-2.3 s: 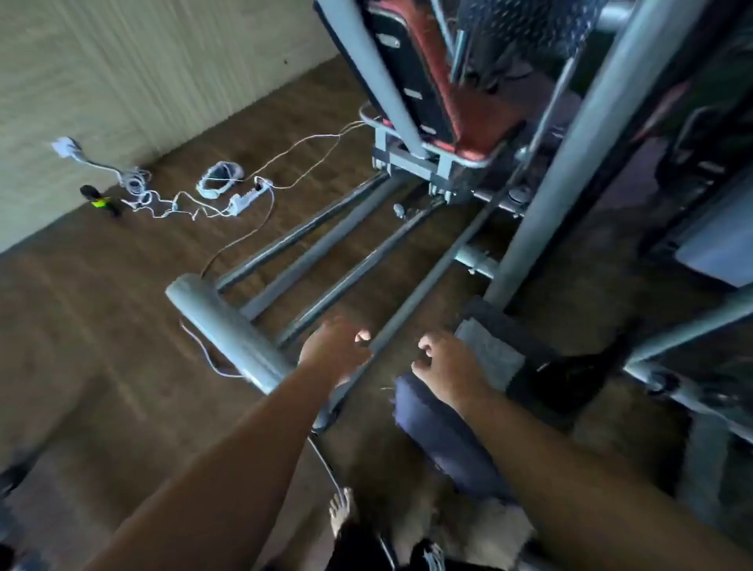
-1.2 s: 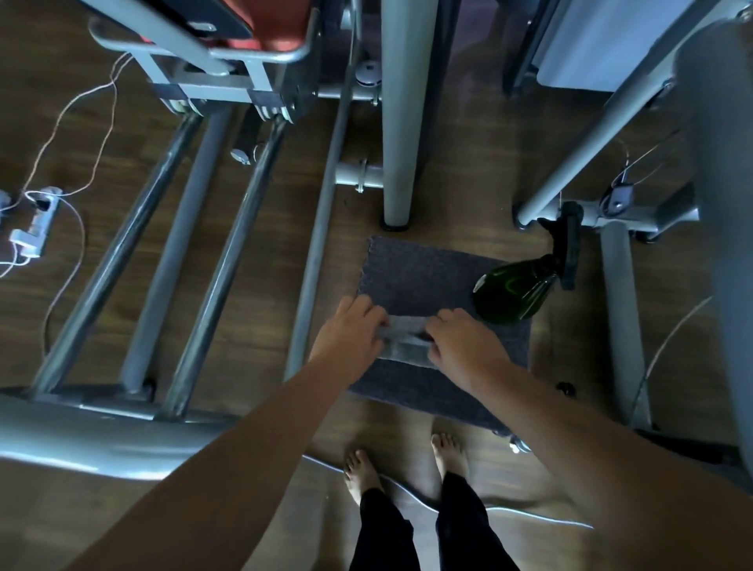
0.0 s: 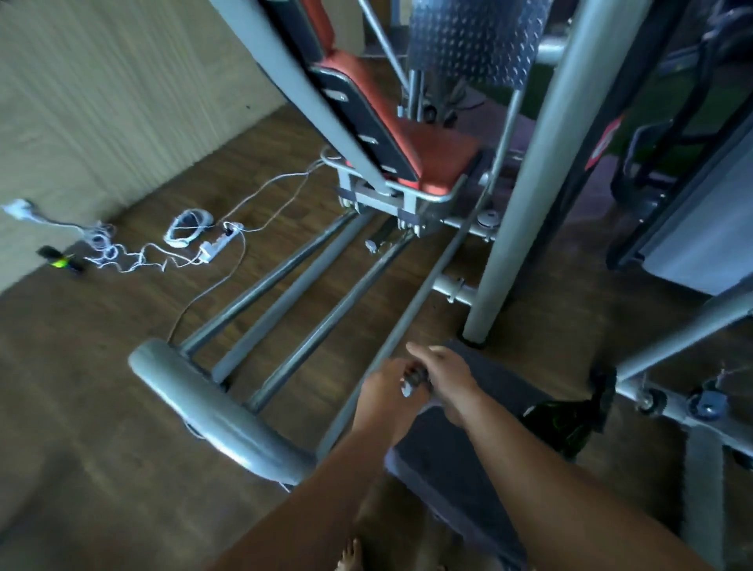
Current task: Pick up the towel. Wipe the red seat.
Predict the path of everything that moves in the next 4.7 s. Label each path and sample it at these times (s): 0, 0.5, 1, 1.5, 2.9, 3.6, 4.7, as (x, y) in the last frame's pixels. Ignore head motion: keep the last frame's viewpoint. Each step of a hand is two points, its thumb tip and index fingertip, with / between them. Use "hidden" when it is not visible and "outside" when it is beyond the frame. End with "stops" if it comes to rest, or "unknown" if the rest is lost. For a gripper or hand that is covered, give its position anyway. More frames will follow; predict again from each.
small grey towel: (413, 379) (250, 362) (60, 356) outside outside outside outside
left hand: (426, 386)/(420, 372) (231, 385)/(222, 361) (35, 412)/(39, 398) outside outside outside outside
right hand: (407, 350)/(408, 364) (250, 340)/(250, 335) (79, 337)/(77, 332) outside outside outside outside

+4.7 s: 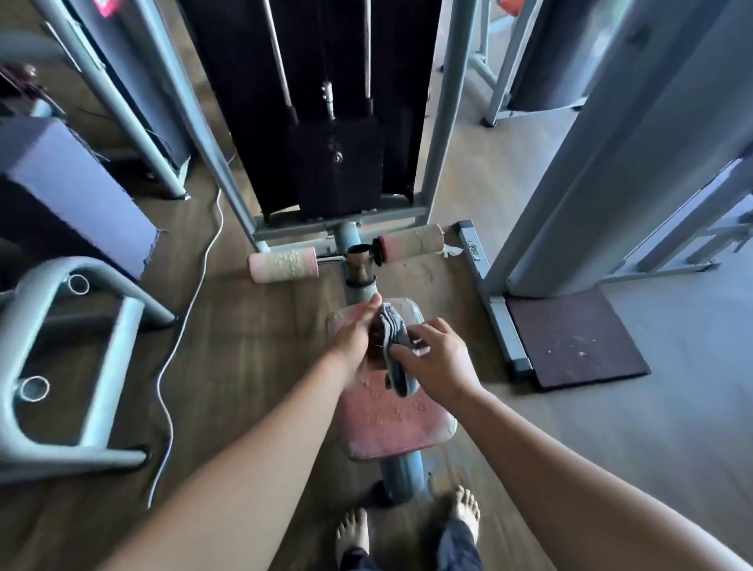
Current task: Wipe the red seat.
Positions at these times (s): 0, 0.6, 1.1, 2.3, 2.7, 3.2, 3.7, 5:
small grey towel: (394, 348) (412, 366) (408, 378) (403, 376) (403, 370) (408, 349) (401, 339) (369, 341)
left hand: (390, 298)/(396, 317) (415, 386)/(414, 365) (398, 395)/(398, 375) (366, 389)/(351, 367) (365, 389)/(351, 368) (365, 388)/(350, 367) (366, 388)/(351, 368) (343, 377)/(332, 359)
right hand: (391, 351)/(401, 339) (411, 367)/(419, 377) (419, 384)/(418, 386) (390, 380)/(388, 355) (393, 377)/(394, 351) (395, 360)/(397, 334) (388, 352)/(390, 329) (354, 352)/(356, 327)

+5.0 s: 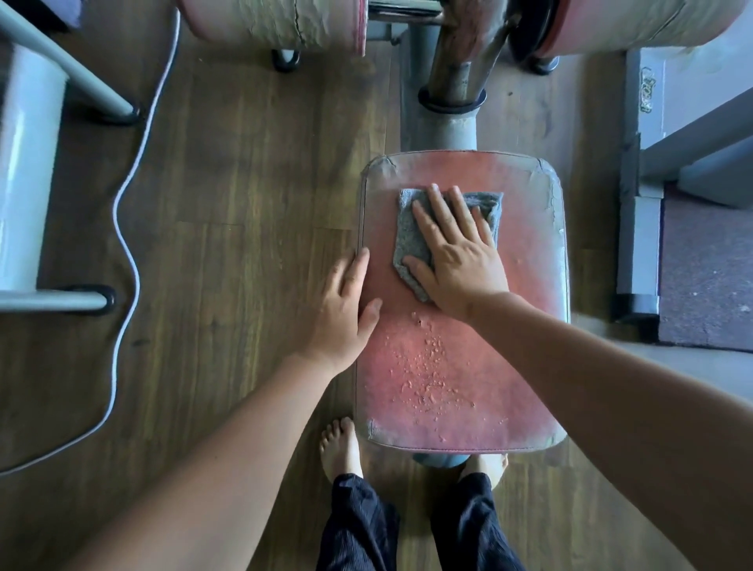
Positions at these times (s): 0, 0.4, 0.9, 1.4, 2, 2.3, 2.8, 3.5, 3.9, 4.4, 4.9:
small grey towel: (445, 238) (434, 241) (421, 259) (409, 282) (406, 341) (412, 304) (436, 326) (429, 403) (455, 403) (502, 366) (578, 354)
left hand: (376, 296)/(362, 254) (371, 306)/(359, 262) (362, 327)/(358, 278) (360, 342)/(358, 288) (357, 378)/(354, 316) (356, 385)/(353, 323) (356, 393)/(358, 337) (357, 400)/(364, 345) (366, 403)/(369, 346) (369, 402)/(372, 346) (440, 419)/(458, 336)
right hand: (409, 254)/(423, 202) (395, 263)/(404, 208) (381, 290)/(390, 232) (376, 309)/(381, 252) (373, 368)/(382, 304) (369, 333)/(387, 277) (393, 337)/(413, 285) (403, 412)/(419, 355) (424, 414)/(441, 357) (456, 384)/(479, 329) (586, 363)/(567, 350)

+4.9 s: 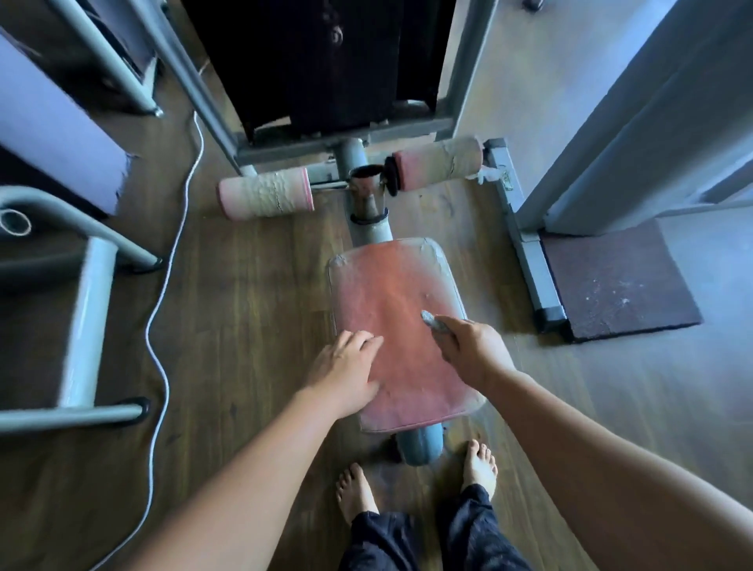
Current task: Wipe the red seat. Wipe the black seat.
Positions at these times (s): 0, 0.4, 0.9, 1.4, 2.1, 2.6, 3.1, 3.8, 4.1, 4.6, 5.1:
small grey towel: (438, 324) (614, 301) outside outside outside outside outside outside outside outside outside
left hand: (383, 373)/(384, 332) (495, 356)/(494, 310) outside outside outside outside outside outside outside outside outside
right hand: (439, 326)/(436, 325) (624, 298)/(612, 323) outside outside outside outside outside outside outside outside outside

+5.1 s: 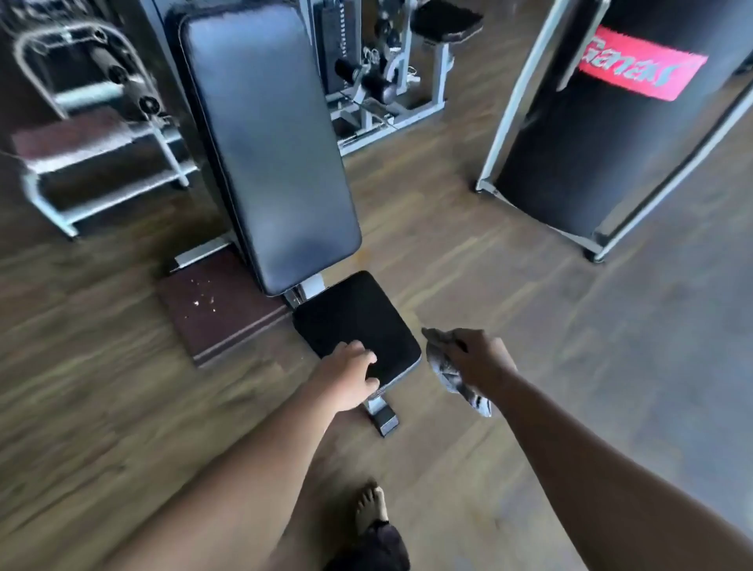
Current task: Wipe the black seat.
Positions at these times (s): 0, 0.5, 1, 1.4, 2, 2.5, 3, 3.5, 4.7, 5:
small grey towel: (447, 366) (388, 327) (378, 329) (366, 298) (361, 306) (361, 306) (357, 327) (351, 329) (375, 317) (354, 338)
left hand: (375, 375)/(372, 358) (350, 374)/(336, 352) (351, 375)/(334, 354) (351, 373)/(336, 353) (345, 368)/(331, 353) (347, 368)/(332, 352) (347, 368)/(332, 352) (347, 368)/(331, 353) (346, 370)/(331, 355) (343, 374)/(328, 359)
right hand: (439, 343)/(446, 355) (386, 315)/(389, 323) (365, 347)/(355, 329) (357, 301)/(352, 292) (352, 314)/(344, 301) (352, 320)/(344, 306) (349, 341)/(335, 327) (343, 342)/(326, 328) (366, 339)/(357, 318) (342, 354)/(327, 335)

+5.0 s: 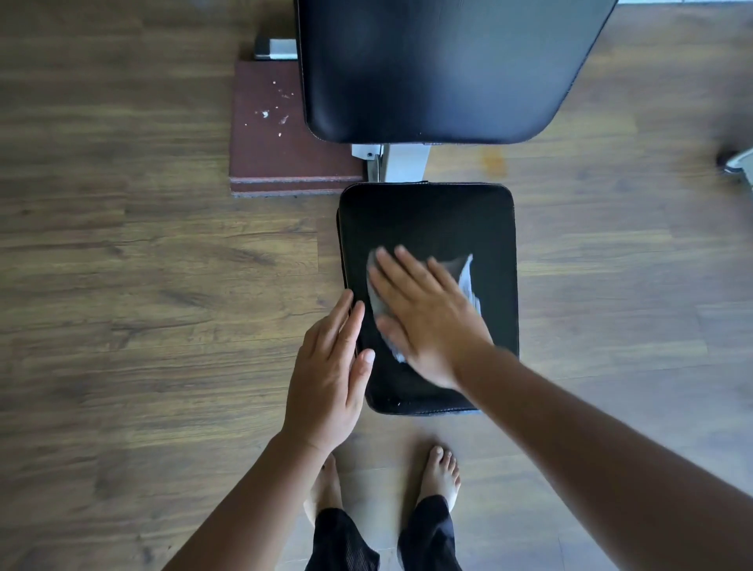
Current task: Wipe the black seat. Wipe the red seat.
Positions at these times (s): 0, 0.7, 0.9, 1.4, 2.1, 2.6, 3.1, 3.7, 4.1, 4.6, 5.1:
small grey towel: (420, 300) (423, 301) (418, 300) (403, 273) (394, 237) (398, 249) (435, 232) (463, 296) outside hidden hidden
left hand: (364, 348)/(355, 305) (362, 352)/(353, 309) (359, 353)/(351, 309) (358, 357)/(348, 312) (360, 362)/(349, 319) (359, 364)/(347, 321) (360, 367)/(350, 324) (378, 358)/(373, 298) (749, 408)/(731, 299) unknown
right hand: (382, 314)/(378, 264) (385, 331)/(383, 282) (380, 294)/(375, 246) (364, 291)/(362, 238) (354, 259)/(358, 212) (357, 262)/(360, 217) (394, 253)/(413, 204) (475, 297)/(466, 277) outside unknown

